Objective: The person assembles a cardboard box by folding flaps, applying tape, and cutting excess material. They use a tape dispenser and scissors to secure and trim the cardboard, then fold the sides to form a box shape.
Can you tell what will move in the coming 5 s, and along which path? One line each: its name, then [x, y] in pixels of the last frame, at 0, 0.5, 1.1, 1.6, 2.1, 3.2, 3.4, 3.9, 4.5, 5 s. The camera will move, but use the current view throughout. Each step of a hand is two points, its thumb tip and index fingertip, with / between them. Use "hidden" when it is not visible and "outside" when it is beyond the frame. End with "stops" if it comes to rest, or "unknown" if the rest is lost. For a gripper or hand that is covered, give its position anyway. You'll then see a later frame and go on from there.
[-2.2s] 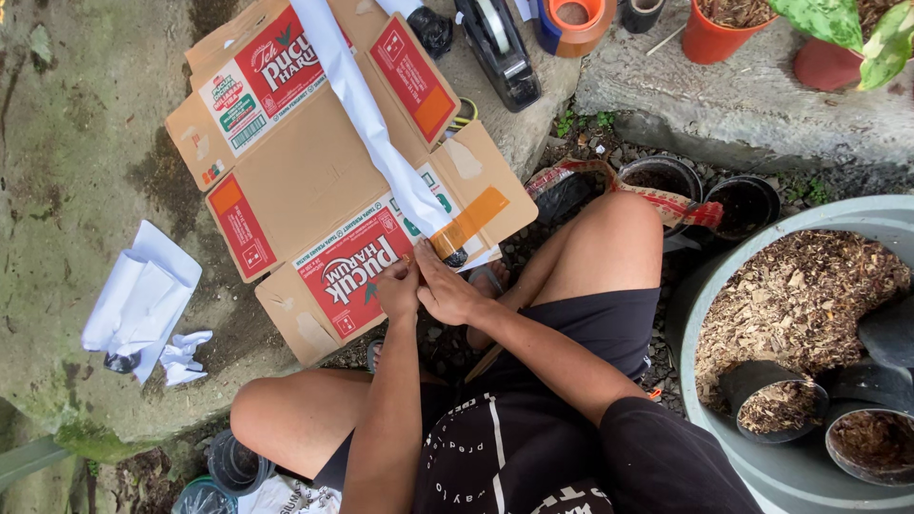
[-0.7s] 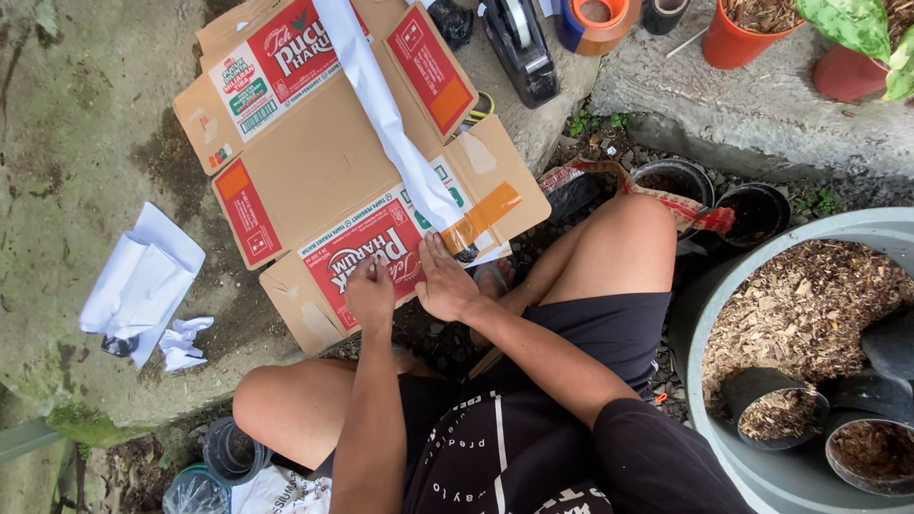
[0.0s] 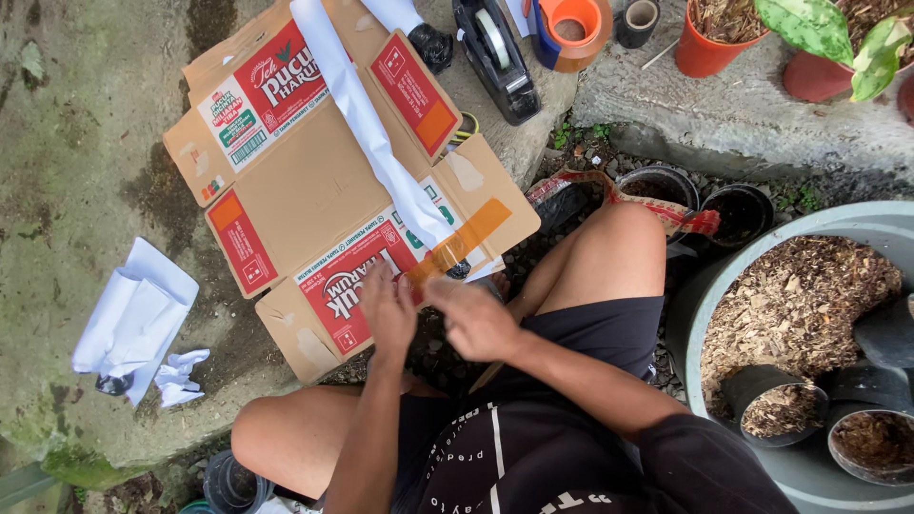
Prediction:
orange and blue packing tape dispenser: [568, 30] [568, 30] [568, 30] outside [587, 174] [629, 281] [652, 284] [655, 262] [592, 135] [578, 133]
strip of brown packing tape: hidden hidden hidden hidden hidden [485, 187] [438, 164] [404, 153] [450, 138] [406, 76]
left hand: [403, 280]/[388, 263] [454, 283]/[430, 258] [434, 262]/[424, 237] [458, 240]/[463, 229] [470, 159]/[483, 125] [388, 126]/[388, 127] [240, 64]/[238, 59] [160, 65]/[150, 56] [337, 196]/[332, 188] [214, 35]/[206, 28]
right hand: [455, 321]/[433, 288] [477, 276]/[464, 234] [560, 87]/[561, 44] [541, 18]/outside [568, 239]/[579, 163] [618, 335]/[636, 263] [635, 330]/[665, 262] [643, 305]/[690, 257] [578, 178]/[607, 154] [569, 183]/[608, 135]

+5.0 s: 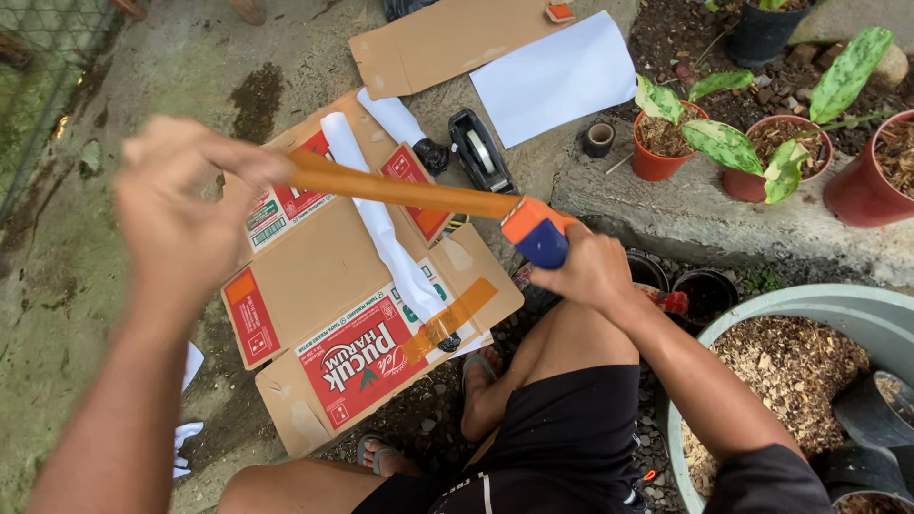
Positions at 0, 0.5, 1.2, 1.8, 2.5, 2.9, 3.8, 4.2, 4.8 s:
orange and blue packing tape dispenser: [540, 233] [566, 171] [533, 113] [529, 147] stops
strip of brown packing tape: [400, 190] [286, 161] [204, 88] [329, 200] [385, 240] [375, 238] [374, 241] [377, 242] [394, 246]
left hand: [271, 165]/[268, 161] [246, 99]/[246, 87] [102, 24]/[99, 16] [171, 118]/[152, 117] [310, 224]/[307, 227] [340, 226]/[335, 231] [347, 235]/[339, 233] [351, 252]/[347, 228] [362, 257]/[350, 233]
right hand: [536, 272]/[566, 235] [551, 195]/[578, 188] [509, 134]/[525, 121] [419, 327]/[432, 265] [425, 246]/[439, 255] [379, 236]/[397, 245] [372, 234]/[388, 241] [378, 234]/[394, 240] [413, 244]/[427, 254]

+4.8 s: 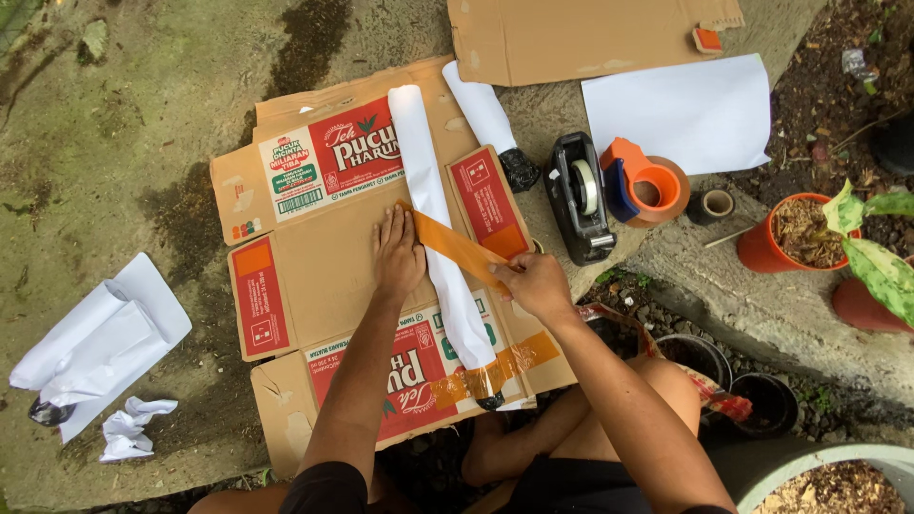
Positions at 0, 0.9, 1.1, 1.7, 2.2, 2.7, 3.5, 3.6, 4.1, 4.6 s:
strip of brown packing tape: [457, 248] [452, 235] [453, 233] [449, 231] [453, 231] [454, 230] [449, 246] stops
left hand: [413, 244]/[406, 212] [489, 283]/[478, 257] [486, 283]/[475, 256] [485, 293]/[470, 267] [488, 288]/[474, 266] [483, 286]/[471, 261] [411, 223]/[400, 206] [411, 227]/[405, 211] [414, 235]/[406, 212] [413, 238]/[408, 218]
right hand: [491, 267]/[501, 280] [489, 276]/[498, 287] [486, 274]/[493, 275] [485, 273]/[497, 275] [486, 277]/[500, 278] [491, 297]/[488, 267] [484, 284]/[471, 253] [482, 292]/[472, 262] [490, 318]/[478, 279] [503, 326]/[487, 288]

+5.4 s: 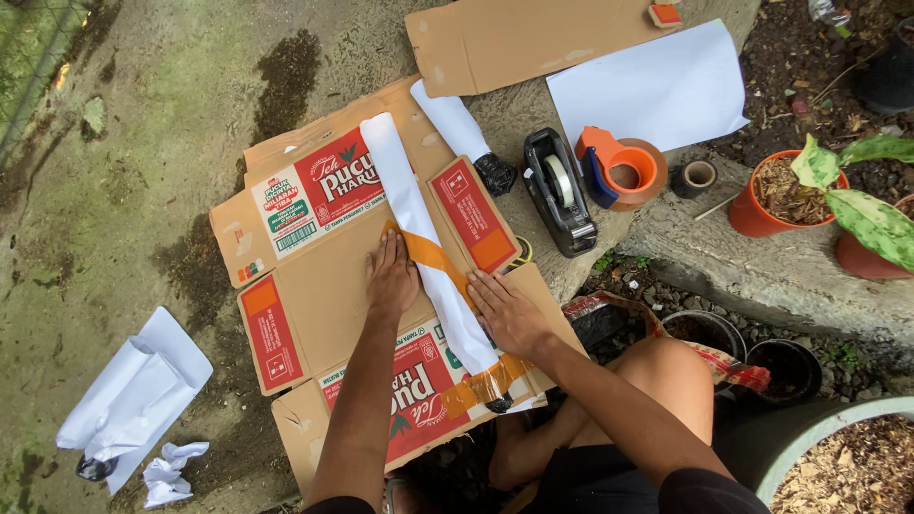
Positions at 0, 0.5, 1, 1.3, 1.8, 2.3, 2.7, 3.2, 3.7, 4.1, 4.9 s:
flattened Teh Pucuk Harum cardboard box: [376, 271] [380, 269] [393, 289] [392, 301] [385, 293] [384, 300] [409, 265] [411, 271] [404, 276] [394, 279] [382, 281]
long white paper-wrapped plant: [430, 266] [430, 266] [440, 285] [442, 293] [423, 275] [421, 296] [456, 217] [474, 273] [450, 325] [385, 151] [338, 164]
left hand: [409, 263]/[396, 235] [403, 276]/[393, 254] [530, 244]/[470, 216] [510, 240]/[489, 244] [500, 239]/[447, 229] [487, 236]/[445, 198] [475, 245]/[453, 210] [450, 260]/[437, 241] [426, 300]/[431, 287] [354, 305]/[377, 279] [409, 326]/[398, 296]
right hand: [476, 320]/[471, 285] [543, 320]/[568, 302] [539, 352]/[553, 347] [539, 360]/[547, 353] [528, 358]/[534, 355] [529, 370]/[536, 365] [569, 313]/[565, 307] [539, 274]/[519, 262] [457, 289]/[462, 264] [410, 314]/[434, 275] [386, 222]/[406, 145]

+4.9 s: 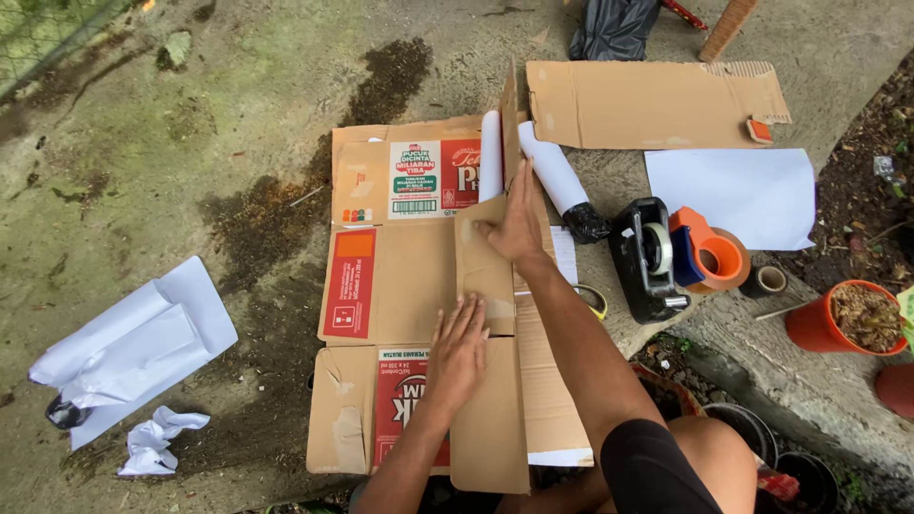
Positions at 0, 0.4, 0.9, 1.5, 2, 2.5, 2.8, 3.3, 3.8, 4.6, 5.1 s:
flattened Teh Pucuk Harum cardboard box: [450, 281] [446, 278] [440, 284] [439, 282] [440, 280] [438, 296] [443, 304] [445, 303] [446, 305] stops
left hand: [482, 333]/[477, 300] [520, 359]/[476, 305] [516, 357]/[472, 306] [497, 352]/[462, 309] [500, 355]/[465, 312] [480, 386]/[457, 334] [474, 399]/[454, 352] [484, 401]/[456, 356] [484, 395]/[457, 355] [558, 369]/[519, 330] [567, 365]/[525, 324]
right hand: [477, 226]/[528, 160] [487, 212]/[474, 155] [462, 225]/[474, 189] [470, 226]/[469, 194] [463, 221]/[473, 199] [486, 243]/[489, 227] [517, 266]/[491, 237] [528, 236]/[498, 193] [515, 237]/[497, 198] [474, 252]/[459, 205] [455, 224]/[459, 198]

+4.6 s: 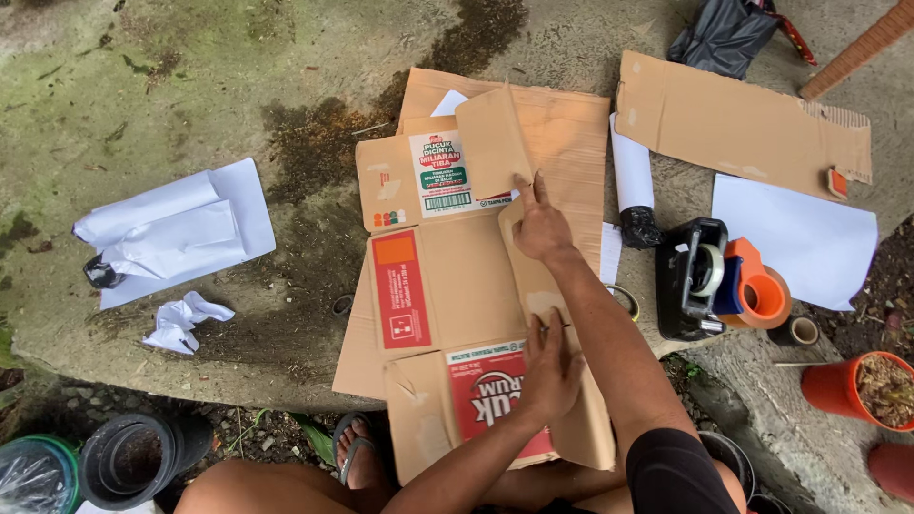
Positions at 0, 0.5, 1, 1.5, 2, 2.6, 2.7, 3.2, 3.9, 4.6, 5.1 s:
left hand: [579, 361]/[550, 314] [591, 360]/[560, 311] [591, 354]/[550, 304] [597, 349]/[552, 298] [604, 338]/[537, 290] [584, 334]/[547, 292] [575, 334]/[543, 293] [535, 304]/[511, 272] [550, 307]/[535, 277] [549, 209]/[500, 176] [537, 206]/[503, 182]
right hand: [523, 226]/[521, 174] [509, 191]/[521, 166] [512, 206]/[507, 163] [516, 205]/[507, 171] [516, 203]/[507, 170] [501, 208]/[503, 170] [503, 207]/[505, 171] [516, 220]/[506, 180] [517, 238]/[523, 188] [532, 279]/[561, 231] [553, 359]/[590, 319]

